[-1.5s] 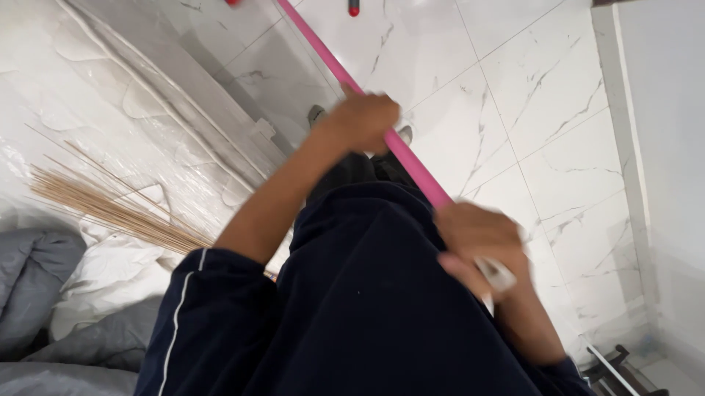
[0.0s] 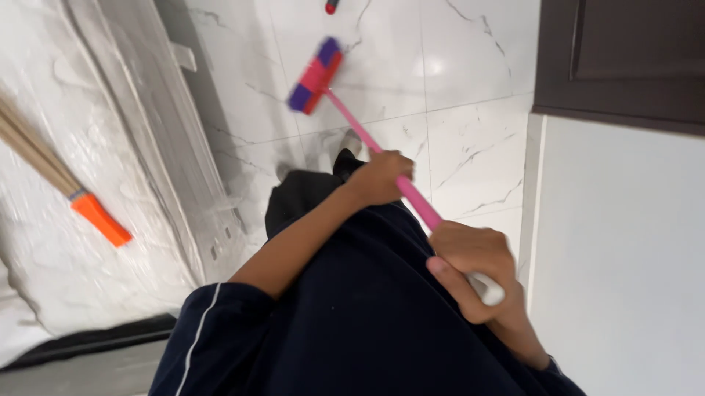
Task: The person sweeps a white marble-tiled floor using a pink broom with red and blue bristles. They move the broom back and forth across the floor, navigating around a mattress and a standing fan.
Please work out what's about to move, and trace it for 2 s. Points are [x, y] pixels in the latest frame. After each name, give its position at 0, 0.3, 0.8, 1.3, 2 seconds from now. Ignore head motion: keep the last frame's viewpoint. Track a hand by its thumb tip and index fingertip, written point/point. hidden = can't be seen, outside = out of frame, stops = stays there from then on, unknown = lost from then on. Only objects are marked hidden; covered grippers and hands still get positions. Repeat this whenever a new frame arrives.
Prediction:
pink broom with red and blue bristles: [372, 146] [368, 184] [287, 261] [334, 310] [310, 339]
left hand: [405, 187]/[399, 183] [428, 220]/[423, 220] [344, 229]/[342, 230] [396, 266]/[390, 268] [347, 283]/[346, 287]
right hand: [425, 263]/[452, 282] [455, 359]/[490, 366] [367, 335]/[393, 328] outside outside/[379, 395]

